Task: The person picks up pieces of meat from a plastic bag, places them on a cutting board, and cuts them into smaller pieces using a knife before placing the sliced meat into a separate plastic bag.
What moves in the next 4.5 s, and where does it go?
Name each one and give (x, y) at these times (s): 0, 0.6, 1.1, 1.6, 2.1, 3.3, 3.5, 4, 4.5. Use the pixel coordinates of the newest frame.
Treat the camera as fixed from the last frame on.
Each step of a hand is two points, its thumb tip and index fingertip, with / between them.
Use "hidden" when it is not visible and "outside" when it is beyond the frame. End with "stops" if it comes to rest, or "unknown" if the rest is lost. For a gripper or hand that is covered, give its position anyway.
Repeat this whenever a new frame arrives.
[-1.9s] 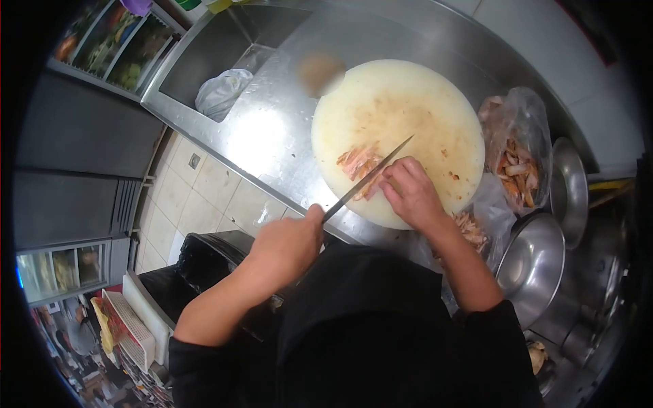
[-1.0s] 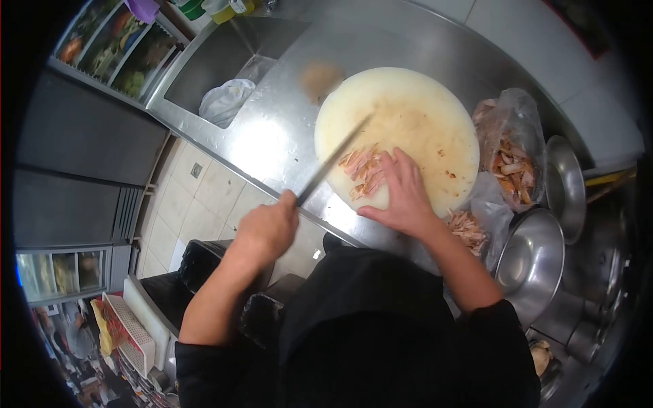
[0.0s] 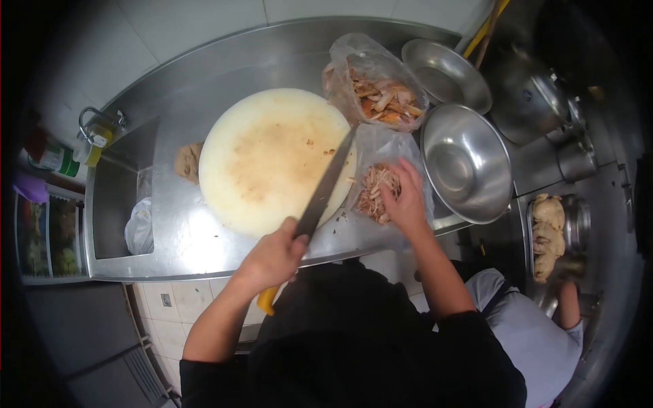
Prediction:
knife with yellow handle: (311, 214) (269, 219) (350, 136) (332, 122) (326, 111) (249, 253) (247, 251) (256, 274) (262, 223)
left hand: (305, 236)/(298, 239) (273, 254)/(270, 257) (352, 145)/(353, 149) (336, 130)/(338, 134) (328, 119)/(330, 124) (254, 285)/(250, 287) (251, 288)/(246, 291) (260, 309)/(253, 317) (265, 253)/(255, 256)
right hand: (384, 183)/(388, 167) (380, 109)/(378, 108) (352, 97)/(337, 73) (371, 73)/(371, 68) (342, 81)/(342, 77) (269, 203)/(260, 192) (269, 209)/(261, 194) (269, 213)/(262, 198) (273, 211)/(269, 197)

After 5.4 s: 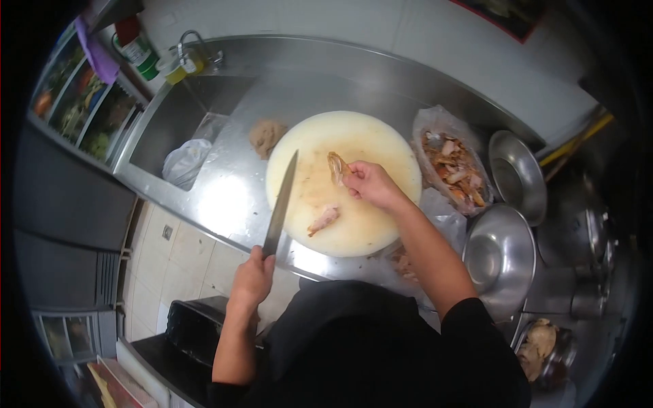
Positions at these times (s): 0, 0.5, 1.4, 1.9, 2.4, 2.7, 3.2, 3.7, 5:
knife with yellow handle: (276, 226) (277, 227) (291, 242) (296, 236) (306, 241) (304, 230) (318, 234) (285, 236) (347, 272)
long piece of cooked meat: (324, 219) (324, 219) (328, 219) (322, 219) (320, 214) (318, 209) (318, 209) (320, 211) (408, 238)
small browned meat trimming: hidden hidden hidden hidden hidden (327, 223) (446, 163) hidden hidden
left hand: (271, 258)/(264, 258) (272, 258)/(264, 258) (280, 278)/(271, 276) (274, 271)/(271, 266) (287, 274)/(281, 272) (290, 255)/(280, 252) (298, 273)/(290, 267) (268, 268)/(262, 266) (328, 286)/(316, 290)
right hand: (345, 179)/(342, 179) (427, 175)/(424, 159) (332, 223)/(326, 215) (329, 223)/(325, 217) (331, 223)/(330, 218) (333, 226)/(331, 219) (442, 166)/(442, 156) (329, 224)/(323, 220) (411, 237)/(416, 218)

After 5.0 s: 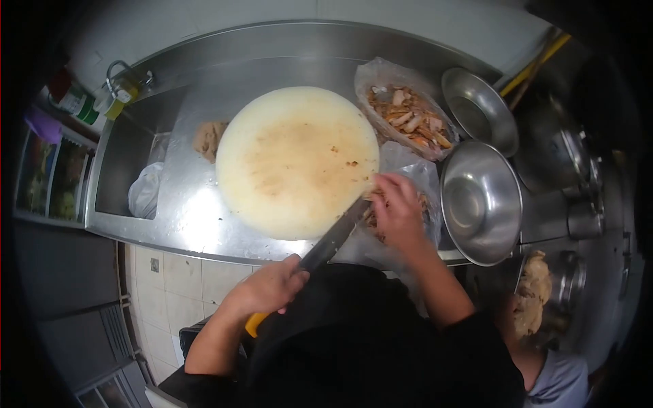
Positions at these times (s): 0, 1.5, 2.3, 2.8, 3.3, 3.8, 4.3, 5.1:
knife with yellow handle: (320, 253) (285, 231) (290, 228) (282, 223) (256, 238) (261, 234) (265, 229) (266, 226)
small pink piece of meat: hidden hidden (383, 86) (341, 124) (285, 200) (285, 202) (284, 199) (279, 193)
left hand: (304, 273)/(294, 281) (291, 263)/(278, 266) (289, 262)/(277, 263) (276, 260)/(266, 264) (246, 282)/(243, 280) (242, 280)/(239, 275) (246, 272)/(244, 266) (257, 264)/(245, 259)
right hand: (378, 198)/(377, 178) (362, 95)/(369, 86) (387, 97)/(387, 93) (349, 120)/(346, 124) (297, 204)/(287, 201) (294, 204)/(290, 201) (292, 206)/(290, 203) (307, 210)/(308, 206)

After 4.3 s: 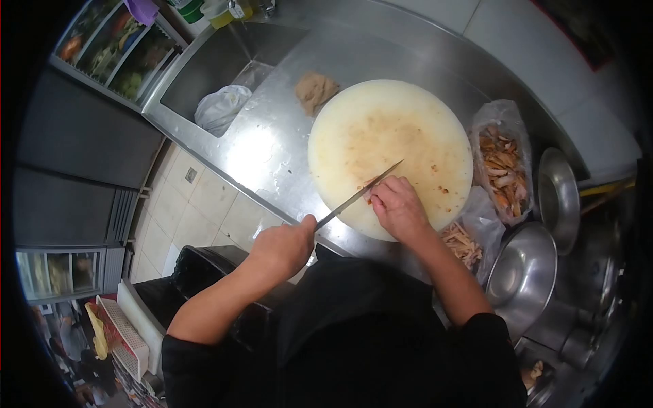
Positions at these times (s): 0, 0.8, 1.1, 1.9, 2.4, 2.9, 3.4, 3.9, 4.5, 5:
knife with yellow handle: (340, 209) (342, 206) (346, 215) (330, 226) (363, 224) (375, 223) (364, 228) (362, 228) (334, 220) (320, 248)
small pink piece of meat: (371, 190) (370, 182) (370, 182) (370, 182) (420, 187) (477, 255) hidden hidden hidden hidden
thick chunk of cooked meat: hidden hidden hidden hidden hidden hidden hidden (499, 138) (381, 197) (386, 198)
left hand: (300, 239)/(299, 232) (314, 237)/(304, 226) (319, 252)/(311, 239) (303, 246)/(307, 247) (337, 238)/(338, 242) (340, 241)/(339, 241) (340, 254)/(330, 255) (342, 259)/(331, 258) (306, 257)/(297, 252) (289, 283)/(280, 277)
right hand: (375, 200)/(375, 196) (386, 211)/(390, 208) (415, 217)/(416, 216) (368, 192)/(371, 170) (413, 184)/(419, 182) (478, 258)/(481, 255) (497, 154)/(495, 144) (498, 149)/(501, 140) (386, 220)/(390, 198) (384, 217)/(397, 200)

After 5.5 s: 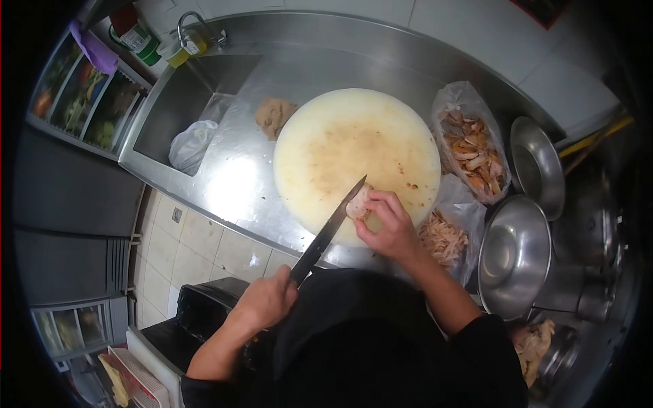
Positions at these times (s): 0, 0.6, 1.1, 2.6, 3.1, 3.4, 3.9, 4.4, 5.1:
knife with yellow handle: (315, 251) (327, 236) (304, 208) (306, 241) (315, 225) (317, 225) (326, 213) (329, 217) (350, 209)
thick chunk of cooked meat: (359, 203) (374, 197) (371, 201) (339, 212) (337, 212) (336, 207) (336, 201) (337, 203) (332, 200)
browned meat trimming: hidden hidden hidden hidden hidden hidden (334, 218) (339, 218) (473, 160)
left hand: (293, 284)/(283, 281) (307, 262)/(299, 258) (282, 246)/(274, 242) (282, 282)/(277, 275) (287, 261)/(287, 252) (289, 258)/(287, 252) (306, 241)/(297, 235) (309, 243)/(300, 239) (324, 248)/(317, 236)
right hand: (361, 221)/(368, 206) (373, 215)/(380, 198) (377, 198)/(380, 182) (346, 211)/(342, 200) (344, 209)/(343, 204) (345, 211)/(345, 206) (348, 210)/(348, 207) (349, 211)/(349, 208) (476, 170)/(481, 158)

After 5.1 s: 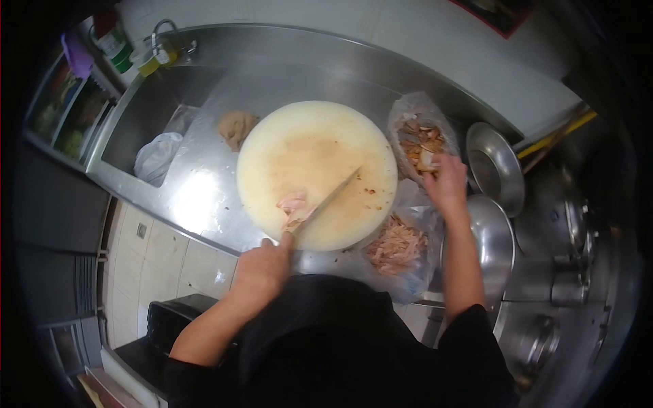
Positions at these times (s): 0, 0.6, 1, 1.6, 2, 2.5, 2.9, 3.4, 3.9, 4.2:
knife with yellow handle: (311, 214) (293, 222) (254, 215) (253, 224) (266, 234) (272, 233) (279, 232) (286, 243) (249, 238) (302, 243)
thick chunk of cooked meat: (294, 205) (294, 205) (291, 211) (294, 217) (293, 217) (298, 222) (297, 215) (298, 212) (296, 214) (325, 211)
left hand: (288, 253)/(281, 241) (277, 257)/(275, 243) (248, 250)/(241, 244) (247, 261)/(240, 259) (249, 276)/(242, 271) (249, 271)/(241, 265) (254, 267)/(247, 263) (263, 271)/(257, 267) (239, 263)/(235, 266) (288, 265)/(283, 270)
right hand: (431, 172)/(436, 161) (306, 233)/(309, 228) (297, 208)/(292, 196) (308, 220)/(302, 212) (305, 216)/(303, 212) (312, 221)/(311, 215) (313, 221)/(313, 216) (318, 224)/(317, 220) (314, 218)/(299, 198) (333, 222)/(324, 200)

